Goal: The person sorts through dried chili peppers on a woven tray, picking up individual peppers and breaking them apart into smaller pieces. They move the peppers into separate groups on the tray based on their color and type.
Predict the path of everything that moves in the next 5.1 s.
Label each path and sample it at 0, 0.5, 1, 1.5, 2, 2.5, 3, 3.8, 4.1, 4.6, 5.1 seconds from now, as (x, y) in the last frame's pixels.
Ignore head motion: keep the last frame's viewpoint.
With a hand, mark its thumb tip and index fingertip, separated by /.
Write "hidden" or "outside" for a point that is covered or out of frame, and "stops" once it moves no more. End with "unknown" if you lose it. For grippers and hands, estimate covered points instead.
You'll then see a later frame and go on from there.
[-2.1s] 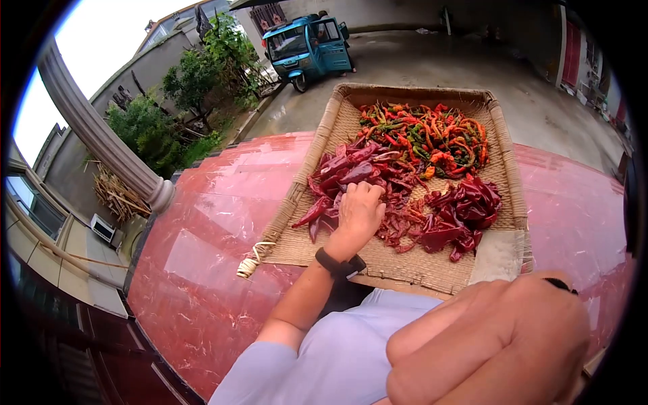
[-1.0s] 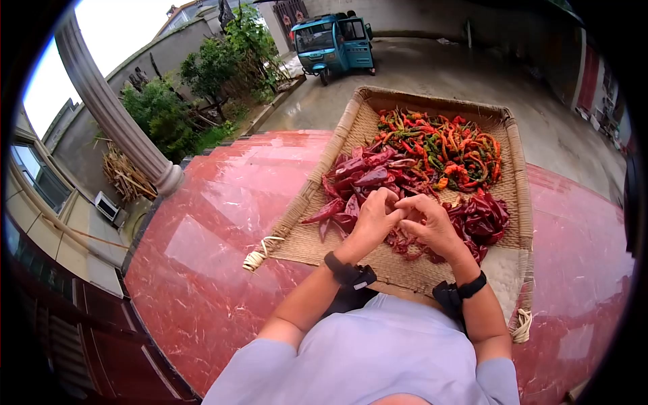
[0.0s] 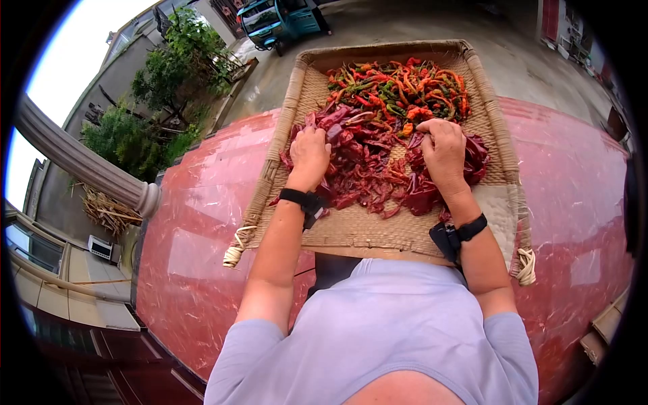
broad dark red dried chili: (332, 132) (390, 148) (434, 137) hidden hidden hidden hidden hidden hidden hidden hidden
dark red dried chili: hidden hidden (336, 116) (392, 143) (437, 135) hidden hidden hidden hidden hidden hidden
broad dark red dried chili: hidden hidden hidden hidden hidden (371, 140) (453, 122) hidden hidden hidden hidden
left hand: (328, 145)/(322, 138) (372, 151)/(371, 143) (328, 125)/(328, 115) (395, 150)/(392, 134) (309, 157)/(302, 152) (373, 139)/(368, 134) (322, 147)/(316, 133) (319, 142)/(314, 138) (398, 167)/(393, 163) (355, 163)/(343, 148) (333, 144)/(324, 141)
right hand: (428, 134)/(423, 127) (393, 152)/(391, 136) (436, 139)/(434, 133) (411, 143)/(401, 129) (439, 141)/(439, 131) (391, 154)/(392, 133) (459, 127)/(459, 112) (459, 120)/(462, 113) (425, 138)/(428, 120) (426, 131)/(423, 120) (413, 135)/(412, 126)

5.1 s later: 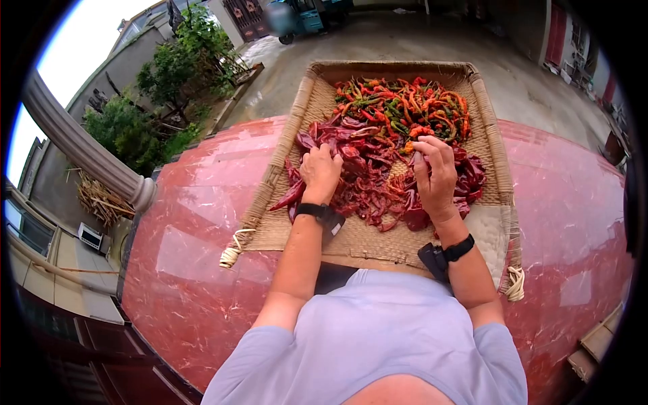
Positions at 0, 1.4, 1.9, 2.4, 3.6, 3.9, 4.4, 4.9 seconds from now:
dark red dried chili: hidden hidden hidden hidden (392, 162) (408, 155) hidden hidden
left hand: (337, 156)/(329, 152) (347, 157)/(345, 152) (384, 158)/(384, 149) (345, 179)/(344, 166) (381, 164)/(379, 160) (368, 162)/(365, 157) (331, 186)/(328, 171) (356, 165)/(353, 156)
right hand: (418, 153)/(417, 144) (442, 146)/(446, 136) (399, 170)/(391, 148) (474, 147)/(477, 134) (394, 171)/(393, 152) (406, 159)/(409, 147) (458, 155)/(462, 147) (417, 154)/(419, 139)

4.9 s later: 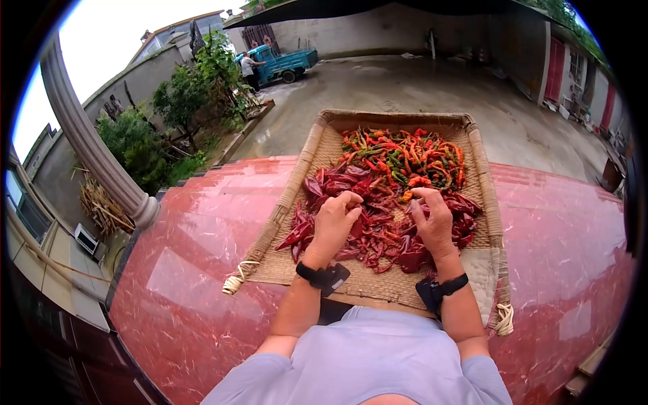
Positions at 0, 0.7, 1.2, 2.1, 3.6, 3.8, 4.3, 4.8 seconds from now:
long pointed dried red chili: hidden hidden hidden (377, 211) (482, 208) stops
broad dark red dried chili: hidden hidden hidden hidden (375, 218) (437, 183) hidden hidden
left hand: (358, 211)/(356, 202) (326, 230)/(323, 218) (309, 221)/(309, 216) (382, 217)/(376, 204) (362, 218)/(360, 213) (323, 227)/(320, 217) (322, 250)/(321, 238) (373, 229)/(373, 220)
right hand: (413, 203)/(415, 189) (448, 194)/(455, 178) (441, 196)/(448, 186) (387, 218)/(382, 202) (389, 216)/(384, 204) (439, 189)/(441, 177) (436, 194)/(442, 183) (378, 227)/(376, 213)

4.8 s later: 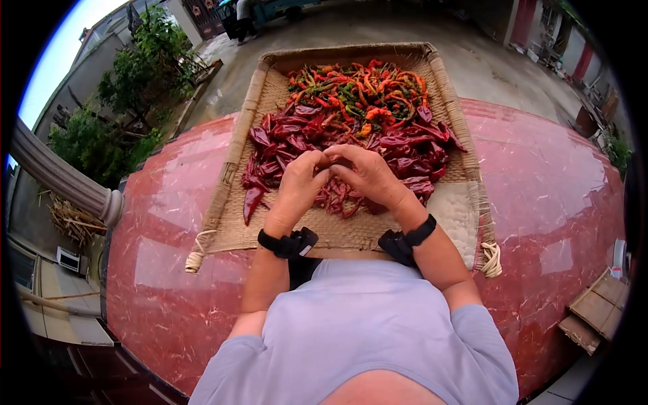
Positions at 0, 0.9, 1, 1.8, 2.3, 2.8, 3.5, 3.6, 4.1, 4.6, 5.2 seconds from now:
short purplish dried chili: (333, 162) (424, 114) stops
left hand: (329, 171)/(328, 161) (305, 157)/(311, 148) (304, 155)/(308, 147) (308, 152)/(311, 148) (319, 128)/(322, 115) (302, 117)/(302, 112) (318, 142)/(325, 134) (319, 139)/(323, 133) (355, 139)/(347, 131) (357, 145)/(354, 134) (305, 143)/(298, 129)
right hand: (335, 169)/(329, 153) (397, 123)/(399, 124) (394, 123)/(397, 124) (377, 133)/(378, 130) (377, 133)/(379, 130) (374, 138)/(375, 134) (373, 139)/(374, 137) (373, 140)/(374, 138) (367, 146)/(368, 119) (373, 144)/(380, 125) (391, 134)/(396, 116)

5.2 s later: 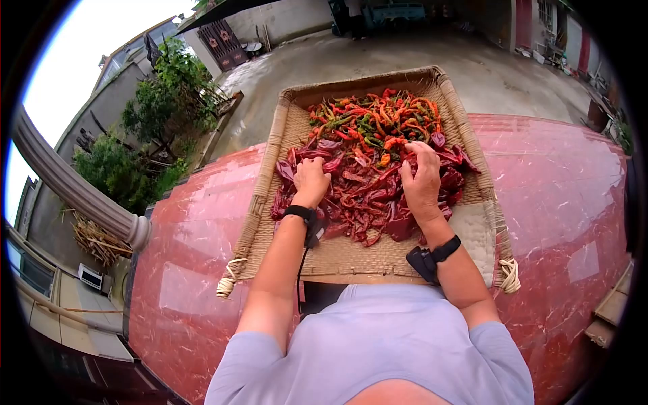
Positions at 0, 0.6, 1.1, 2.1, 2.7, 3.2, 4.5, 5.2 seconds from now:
bright red dried chili: (331, 164) (334, 154) (379, 166) hidden hidden hidden hidden hidden
dark red dried chili: hidden hidden hidden (371, 166) (380, 169) (418, 150) hidden hidden
left hand: (328, 176)/(321, 162) (331, 163)/(323, 161) (367, 157)/(365, 160) (367, 175)/(372, 164) (372, 165)/(371, 160) (333, 156)/(331, 144) (367, 159)/(375, 157) (326, 164)/(327, 152)
right hand: (407, 163)/(410, 146) (397, 169)/(398, 153) (394, 173)/(389, 152) (388, 172)/(387, 151) (381, 180)/(381, 159) (415, 158)/(420, 143) (391, 163)/(391, 148) (422, 157)/(426, 146)

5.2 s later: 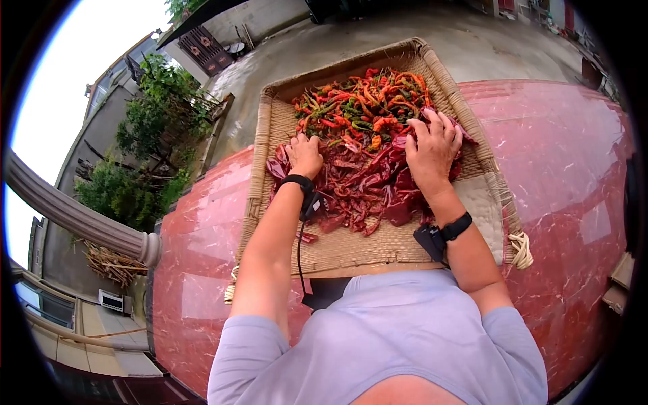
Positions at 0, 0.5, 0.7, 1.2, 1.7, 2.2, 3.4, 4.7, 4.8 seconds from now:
dark red dried chili: hidden (325, 138) (363, 161) (415, 127) hidden hidden hidden hidden hidden
left hand: (316, 156)/(316, 143) (332, 142)/(326, 135) (370, 176)/(371, 162) (331, 165)/(330, 151) (355, 160)/(346, 160) (343, 163)/(344, 154) (315, 180)/(309, 169) (327, 161)/(329, 150) (327, 160)/(329, 150)
right hand: (411, 135)/(414, 123) (390, 143)/(387, 131) (366, 166)/(362, 145) (420, 127)/(415, 120) (399, 133)/(400, 116) (412, 127)/(408, 113) (422, 127)/(418, 121) (421, 131)/(430, 117) (419, 127)/(425, 113)

